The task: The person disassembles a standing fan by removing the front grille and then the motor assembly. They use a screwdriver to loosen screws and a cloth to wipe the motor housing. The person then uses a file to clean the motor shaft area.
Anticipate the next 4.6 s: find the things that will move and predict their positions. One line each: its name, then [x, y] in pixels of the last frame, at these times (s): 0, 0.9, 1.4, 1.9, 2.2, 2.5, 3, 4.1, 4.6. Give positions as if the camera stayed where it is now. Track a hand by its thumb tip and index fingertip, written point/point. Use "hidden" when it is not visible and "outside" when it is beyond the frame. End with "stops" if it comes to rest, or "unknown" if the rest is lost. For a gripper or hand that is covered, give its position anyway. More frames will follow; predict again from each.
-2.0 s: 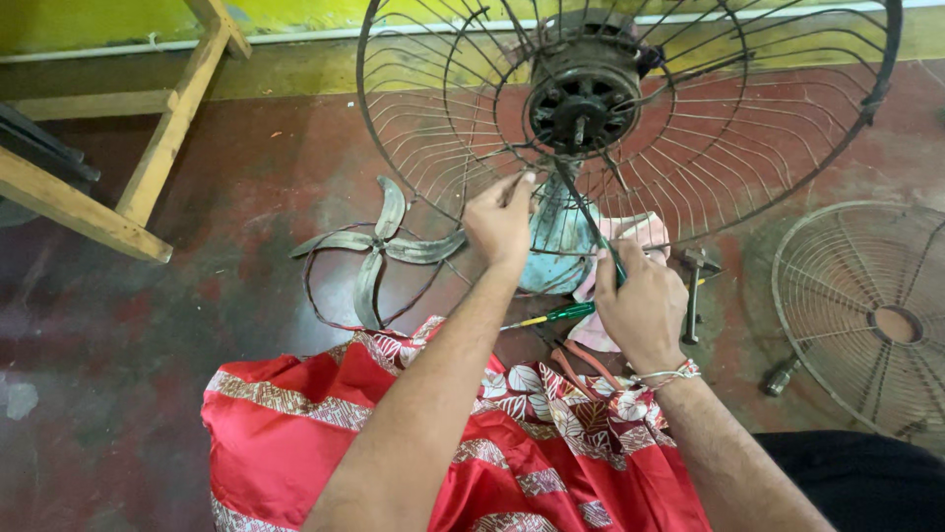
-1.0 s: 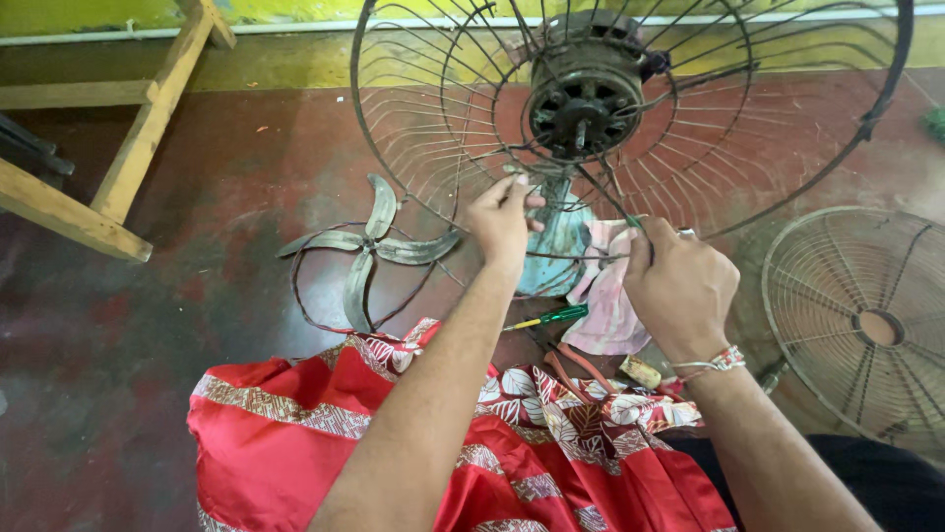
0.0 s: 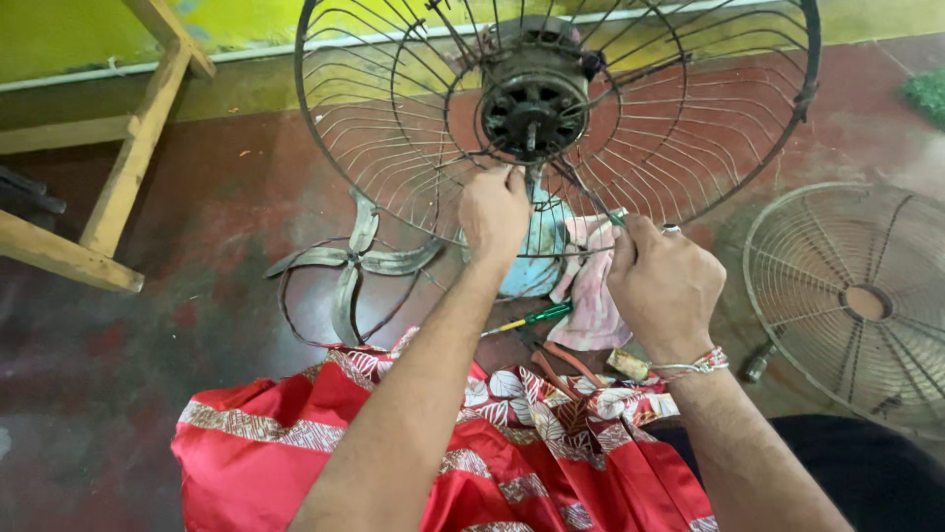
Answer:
green-handled knife: [605, 210] [596, 206] [574, 188] [551, 179] [569, 186] [586, 193] [597, 218] [815, 82] [811, 16]
left hand: [521, 163]/[517, 174] [534, 177]/[529, 169] [533, 180]/[529, 172] [532, 182]/[528, 175] [536, 186]/[532, 182] [540, 184]/[530, 190] [534, 205]/[528, 196] [352, 22]/outside [331, 15]/[320, 4]
right hand: [621, 230]/[627, 219] [612, 231]/[615, 218] [581, 199]/[608, 211] [576, 183]/[585, 187] [590, 201]/[608, 211] [603, 208]/[613, 206] [621, 248]/[625, 228] [764, 118]/[811, 104] [776, 85]/[809, 72]

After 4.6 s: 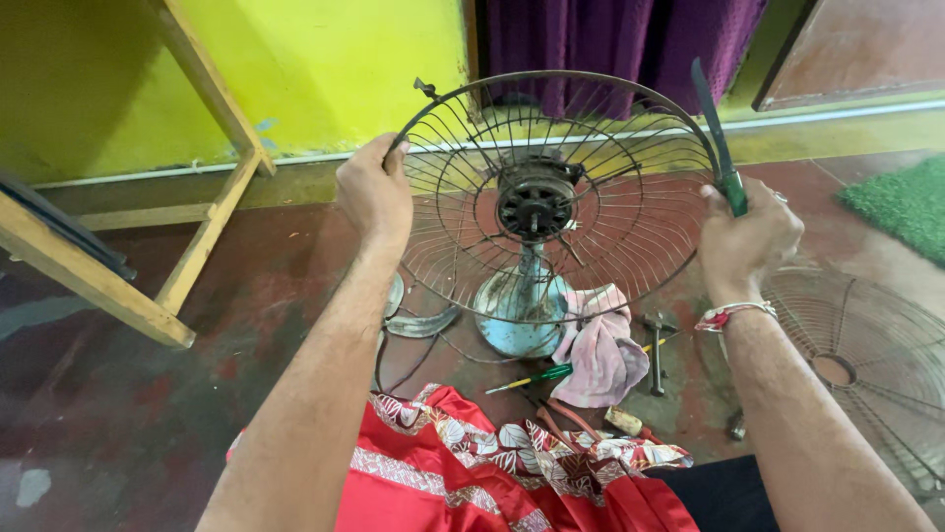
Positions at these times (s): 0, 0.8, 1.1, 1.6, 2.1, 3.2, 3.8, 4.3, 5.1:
green-handled knife: [723, 154] [611, 294] [669, 240] [570, 228] [545, 230] [527, 199] [525, 197] [525, 195] [514, 200]
rear wire fan grille with wide gaps: [549, 192] [518, 202] [501, 200] [497, 188] [497, 185] [489, 183] [487, 180] [484, 179] [477, 181]
left hand: [402, 144]/[395, 137] [503, 127]/[468, 90] [526, 137]/[471, 105] [501, 161]/[506, 143] [486, 155]/[508, 157] [471, 156]/[504, 173] [467, 153]/[500, 172] [461, 154]/[495, 172] [454, 159]/[492, 175]
right hand: [708, 195]/[728, 188] [618, 292]/[623, 280] [640, 258]/[635, 275] [579, 262]/[582, 254] [545, 265]/[557, 263] [525, 229]/[538, 223] [523, 227]/[536, 226] [524, 223]/[539, 222] [530, 212]/[534, 213]

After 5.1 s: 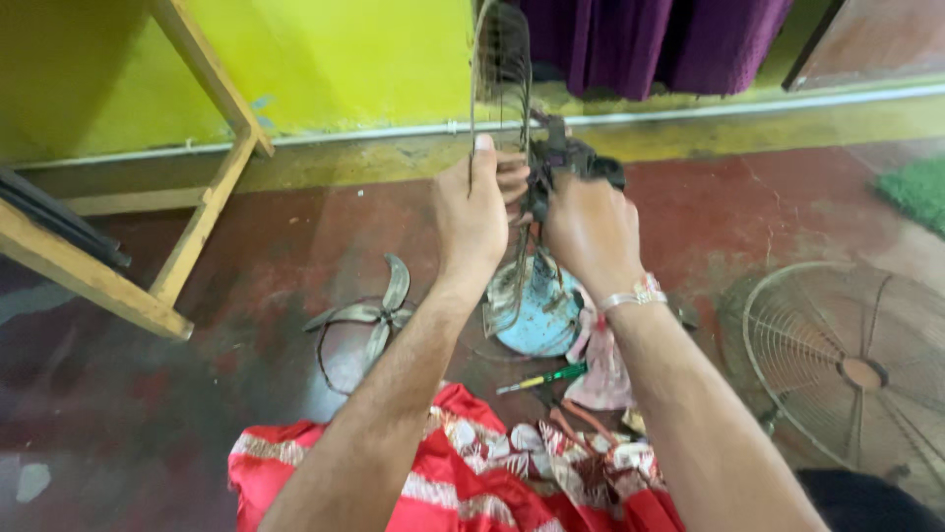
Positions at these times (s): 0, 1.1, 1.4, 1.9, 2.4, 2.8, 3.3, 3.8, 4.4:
green-handled knife: [542, 185] [551, 207] [553, 216] [541, 207] [537, 216] [537, 216] [534, 215] [539, 239] [588, 277]
rear wire fan grille with wide gaps: [503, 163] [501, 160] [502, 164] [502, 158] [499, 163] [499, 157] [497, 159] [482, 164] [450, 177]
left hand: [479, 138]/[519, 156] [469, 136]/[511, 154] [471, 140]/[510, 158] [467, 141]/[506, 161] [465, 140]/[506, 160] [463, 139]/[504, 158] [457, 128]/[499, 151] [433, 118]/[476, 144] [366, 107]/[412, 138]
right hand: [559, 199]/[563, 200] [557, 225]/[559, 224] [560, 230]/[562, 228] [542, 217]/[545, 210] [541, 232]/[549, 232] [541, 240]/[546, 228] [536, 235]/[542, 224] [548, 271]/[554, 262] [605, 307]/[603, 292]

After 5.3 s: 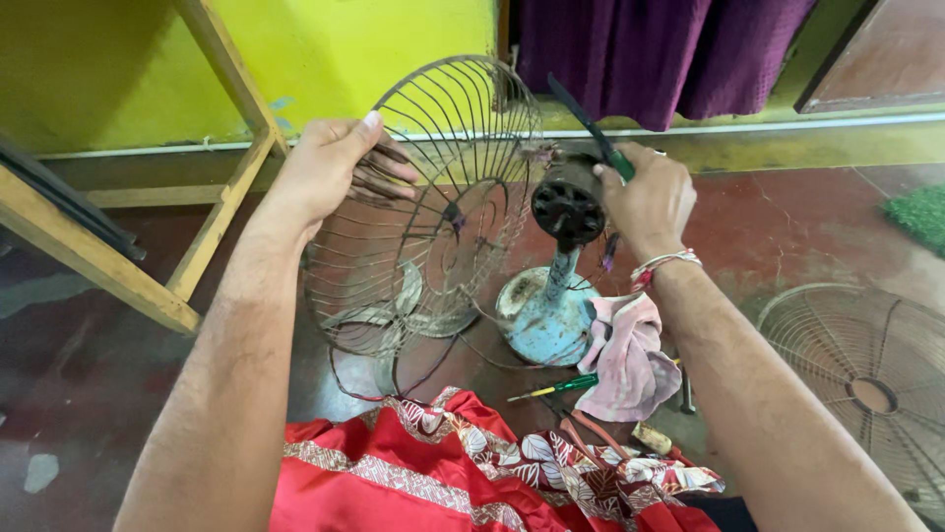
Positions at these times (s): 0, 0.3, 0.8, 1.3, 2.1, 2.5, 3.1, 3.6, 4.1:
green-handled knife: [595, 133] [602, 137] [566, 163] [536, 185] [544, 194] [548, 199] [544, 175] [540, 171] hidden
rear wire fan grille with wide gaps: [428, 210] [426, 213] [426, 222] [448, 220] [498, 225] [485, 214] [493, 187] [504, 151] [516, 155]
left hand: [373, 114]/[398, 154] [340, 118]/[371, 152] [354, 138]/[387, 174] [374, 160]/[411, 200] [507, 228]/[446, 176] [489, 196]/[455, 142] [482, 182]/[457, 140] [500, 179]/[466, 131] [503, 184]/[471, 137]
right hand: [598, 164]/[612, 149] [608, 169]/[621, 153] [588, 193]/[592, 192] [526, 213]/[540, 216] [532, 218]/[547, 222] [546, 216]/[558, 226] [533, 209]/[545, 221] [524, 209]/[532, 204] [522, 214]/[528, 220]

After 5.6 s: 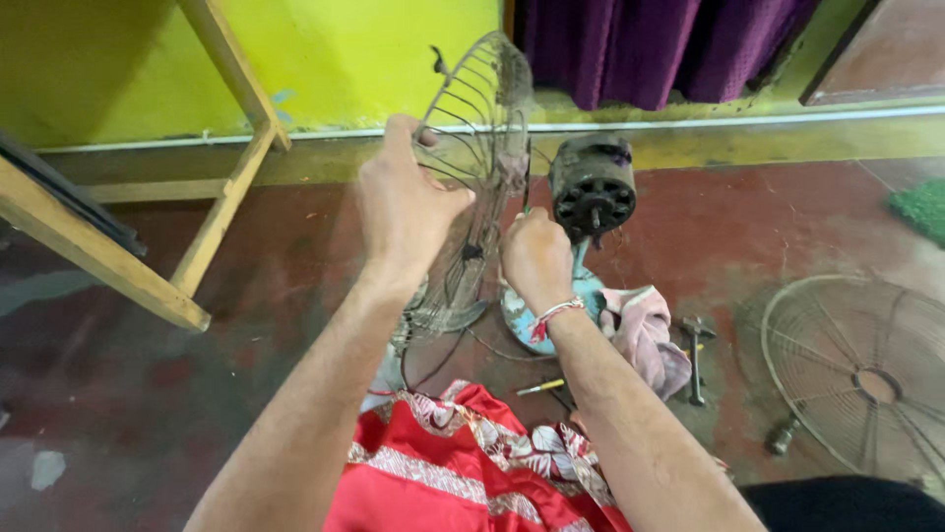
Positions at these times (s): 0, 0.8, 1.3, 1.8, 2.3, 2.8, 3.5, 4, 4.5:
green-handled knife: [527, 192] [676, 255] [714, 284] [687, 317] [659, 394] stops
rear wire fan grille with wide gaps: [472, 185] [478, 264] [522, 249] [521, 264] [504, 270] [427, 245] [378, 236] [389, 236] [391, 239]
small pink cloth strip: [509, 166] [516, 228] [561, 213] [562, 236] [547, 240] [462, 232] [475, 247] hidden hidden
left hand: [470, 189]/[428, 144] [484, 249]/[447, 219] [531, 227]/[502, 198] [535, 242]/[507, 213] [508, 246]/[484, 223] [354, 212]/[352, 194] [367, 226]/[289, 201] [366, 223]/[296, 192] [367, 219]/[293, 191]
right hand: [518, 216]/[528, 226] [685, 291]/[668, 288] [711, 295]/[688, 294] [683, 325]/[670, 324] [656, 329]/[671, 327] [489, 271]/[499, 252] [485, 243]/[486, 244] [499, 297]/[508, 287] [403, 292]/[403, 291]

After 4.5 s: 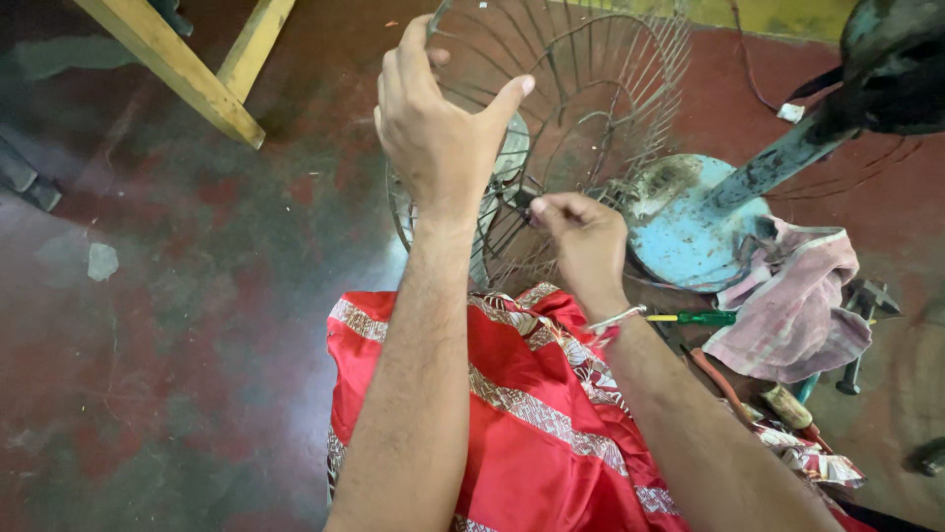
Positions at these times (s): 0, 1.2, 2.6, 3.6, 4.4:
left hand: [522, 86]/[428, 17] [553, 84]/[455, 24] [555, 87]/[472, 51] [555, 85]/[471, 53] [553, 81]/[458, 41]
right hand: [535, 202]/[534, 200] [547, 193]/[560, 199] [569, 194]/[581, 196] [542, 214]/[554, 211] [554, 209]/[557, 208]

